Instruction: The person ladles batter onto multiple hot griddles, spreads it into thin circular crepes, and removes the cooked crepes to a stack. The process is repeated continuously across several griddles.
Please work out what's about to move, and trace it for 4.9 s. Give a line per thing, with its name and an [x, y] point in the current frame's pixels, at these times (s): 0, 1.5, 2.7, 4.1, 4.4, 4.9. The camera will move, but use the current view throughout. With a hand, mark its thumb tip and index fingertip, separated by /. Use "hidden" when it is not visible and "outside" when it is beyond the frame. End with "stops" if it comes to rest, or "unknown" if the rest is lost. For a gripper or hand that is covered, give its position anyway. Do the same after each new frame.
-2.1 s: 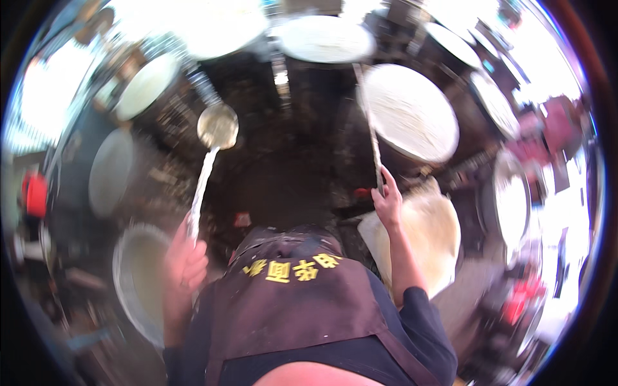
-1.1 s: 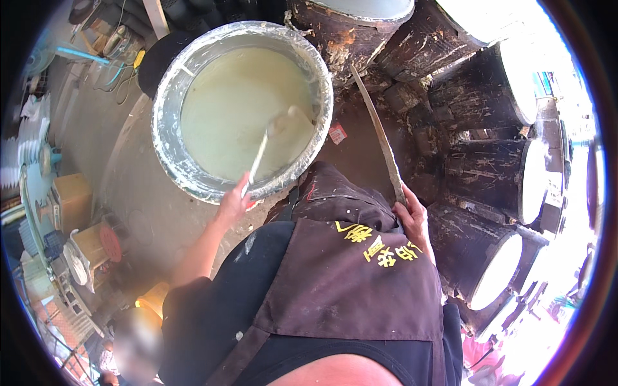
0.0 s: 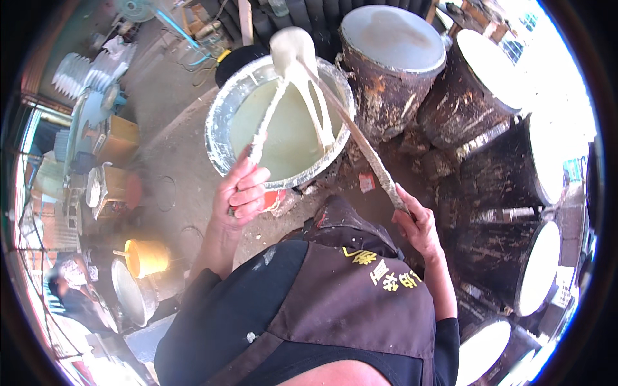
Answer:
long-handled metal ladle: [273, 104] [308, 145] [286, 99] [415, 27] [405, 17] outside
long flat wooden spreader: [355, 133] [391, 152] [423, 133] [447, 51] [437, 59] [423, 49]
left hand: [244, 161]/[264, 140] [298, 175]/[299, 156] [247, 145]/[240, 162] [409, 55]/[402, 36] [383, 34]/[392, 20] [378, 6]/[379, 0]
right hand: [398, 216]/[397, 189] [406, 220]/[411, 199] [423, 214]/[429, 193] [460, 104]/[461, 84] [449, 108]/[450, 90] [433, 91]/[435, 75]

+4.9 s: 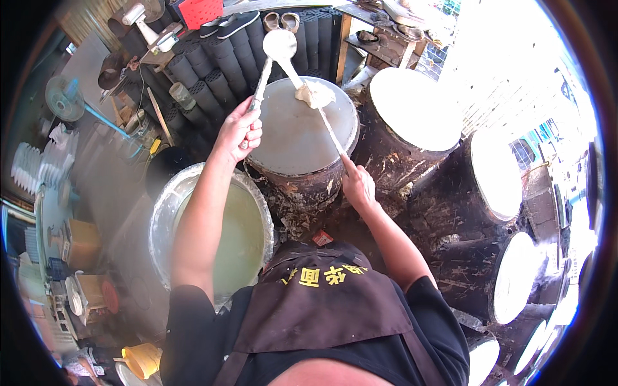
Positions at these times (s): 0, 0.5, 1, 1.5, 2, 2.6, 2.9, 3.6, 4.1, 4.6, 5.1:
long-handled metal ladle: [264, 79] [244, 95] [248, 131] [247, 166] [255, 168] [227, 139] [190, 193] [176, 238] [186, 237] [195, 232] [203, 217]
long flat wooden spreader: [328, 127] [351, 124] [322, 108] [299, 109] [289, 107] [300, 93] [301, 92] [297, 123] [285, 110] [292, 121] [313, 130]
left hand: [259, 111]/[261, 99] [237, 126]/[241, 116] [248, 165]/[247, 153] [245, 207]/[242, 195] [254, 221]/[248, 206] [228, 219]/[228, 195] [206, 255]/[208, 235] [217, 285]/[215, 271] [222, 282]/[221, 268] [228, 283]/[228, 268] [228, 268]/[231, 250]
right hand: [349, 174]/[348, 154] [344, 170]/[350, 152] [327, 147]/[326, 131] [319, 142]/[313, 129] [320, 131]/[312, 119] [324, 118]/[317, 109] [332, 120]/[321, 108] [342, 115]/[330, 111] [335, 101]/[327, 102] [331, 107]/[324, 110] [360, 119]/[351, 120]

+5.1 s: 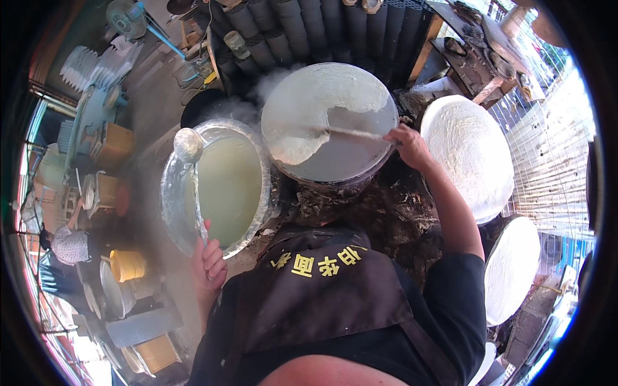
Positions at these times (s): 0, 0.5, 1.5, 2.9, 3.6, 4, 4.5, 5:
long-handled metal ladle: [196, 185] [179, 182] [182, 183] [193, 188] [316, 148] [319, 146] [294, 168] [293, 196]
long flat wooden spreader: [346, 132] [279, 152] [320, 181] [368, 116] [385, 103] [358, 109] [388, 114] [370, 105]
left hand: [199, 238]/[210, 223] [173, 227]/[188, 213] [170, 225]/[186, 214] [180, 242]/[198, 229] [260, 204]/[285, 194] [280, 185]/[300, 180] [267, 201]/[281, 197] [260, 239]/[270, 231]
right hand: [401, 143]/[391, 139] [296, 201]/[299, 180] [333, 235]/[338, 219] [386, 163]/[386, 148] [383, 144]/[385, 128] [369, 158]/[371, 137] [379, 162]/[382, 144] [383, 150]/[378, 133]

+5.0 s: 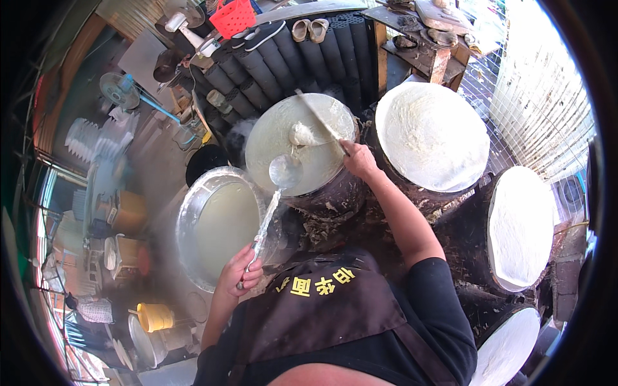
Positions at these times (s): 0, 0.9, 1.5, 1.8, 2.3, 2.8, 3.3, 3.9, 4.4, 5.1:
long-handled metal ladle: [270, 210] [281, 177] [223, 209] [221, 213] [235, 210] [291, 203] [310, 185] [304, 166] [326, 188] [346, 304]
long flat wooden spreader: [323, 122] [306, 177] [289, 191] [316, 165] [299, 163] [228, 242] [257, 232] [253, 219] [260, 206] [259, 250]
large thin round crepe: [432, 136] [432, 136] [432, 136] [432, 136] [432, 136] [432, 136] [432, 136] [428, 149] [403, 294] outside
left hand: [250, 251]/[257, 244] [295, 202]/[293, 195] [206, 242]/[216, 233] [203, 246]/[211, 233] [209, 240]/[221, 228] [253, 229]/[268, 223] [268, 225]/[281, 212] [253, 206]/[275, 200] [265, 197]/[286, 197] [269, 242]/[290, 265]
right hand: [347, 156]/[338, 142] [316, 228]/[319, 208] [324, 230]/[315, 212] [337, 219]/[332, 199] [328, 215]/[327, 194] [290, 252]/[289, 237] [449, 176]/[446, 164] [438, 193]/[438, 190] [389, 307]/[387, 310] outside

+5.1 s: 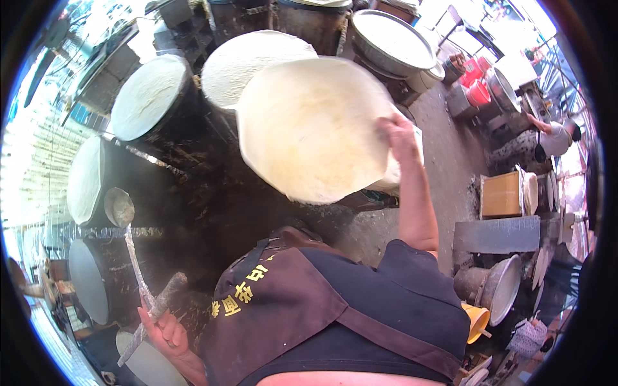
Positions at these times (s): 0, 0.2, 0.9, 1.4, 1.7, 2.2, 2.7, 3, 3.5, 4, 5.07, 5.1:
long-handled metal ladle: [131, 251] [132, 250] [150, 191] [128, 229] [126, 232] [132, 217] [160, 198] [151, 197] [150, 176] [143, 194] outside outside
long flat wooden spreader: [153, 317] [152, 320] [172, 273] [168, 310] [168, 310] [168, 300] [179, 285] [171, 286] [155, 271] [163, 287] outside outside
large thin round crepe: [316, 129] [386, 138] [357, 115] [357, 115] [357, 115] [357, 115] [357, 115] [357, 115] hidden hidden hidden hidden
large thin round crepe: [249, 62] [249, 62] [249, 62] [249, 62] [245, 80] [248, 75] [241, 46] [317, 10] [373, 143] [359, 136] stops
left hand: [137, 313]/[142, 294] [132, 316]/[151, 301] [146, 278]/[167, 265] [144, 314]/[169, 310] [148, 314]/[169, 310] [147, 301]/[154, 274] [169, 276]/[166, 253] [153, 280]/[159, 254] [133, 270]/[153, 247] [140, 282]/[169, 262] outside outside
right hand: [379, 124]/[377, 124] [433, 158]/[433, 155] [354, 123]/[358, 110] [253, 110]/[247, 105] [254, 99]/[250, 98] [253, 85]/[254, 87] [267, 41]/[273, 43] [359, 15]/[356, 19] [407, 169]/[409, 168] [403, 163]/[412, 157] outside outside

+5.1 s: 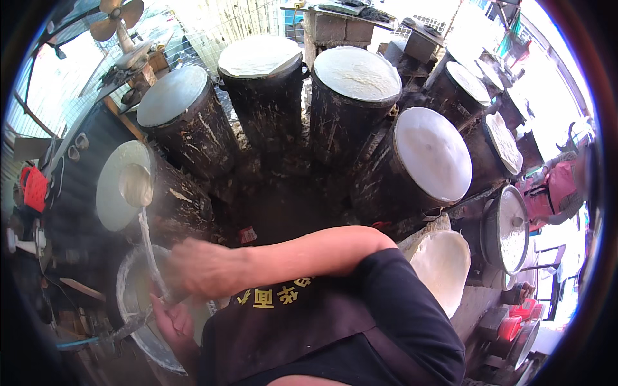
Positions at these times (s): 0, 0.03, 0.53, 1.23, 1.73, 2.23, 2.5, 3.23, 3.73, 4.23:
long-handled metal ladle: [145, 232] [143, 234] [129, 288] [197, 314] [197, 305] [139, 320] [120, 331] [126, 182] [174, 79] [127, 67]
long flat wooden spreader: [145, 317] [143, 319] [195, 202] [198, 231] [205, 259] [163, 266] [177, 268] [167, 158] [208, 80] [205, 81]
left hand: [148, 298]/[154, 280] [147, 299]/[153, 282] [165, 315]/[153, 307] [217, 339]/[203, 330] [213, 318]/[213, 312] [181, 356]/[171, 339] [161, 359]/[146, 349] [129, 210]/[130, 196] [181, 98]/[179, 93] [134, 94]/[127, 83]
right hand: [191, 294]/[176, 282] [188, 299]/[173, 289] [229, 236]/[221, 224] [253, 250]/[239, 236] [255, 256]/[238, 249] [229, 245]/[207, 242] [214, 246]/[197, 247] [219, 169]/[204, 157] [229, 98]/[220, 84] [226, 103]/[222, 92]

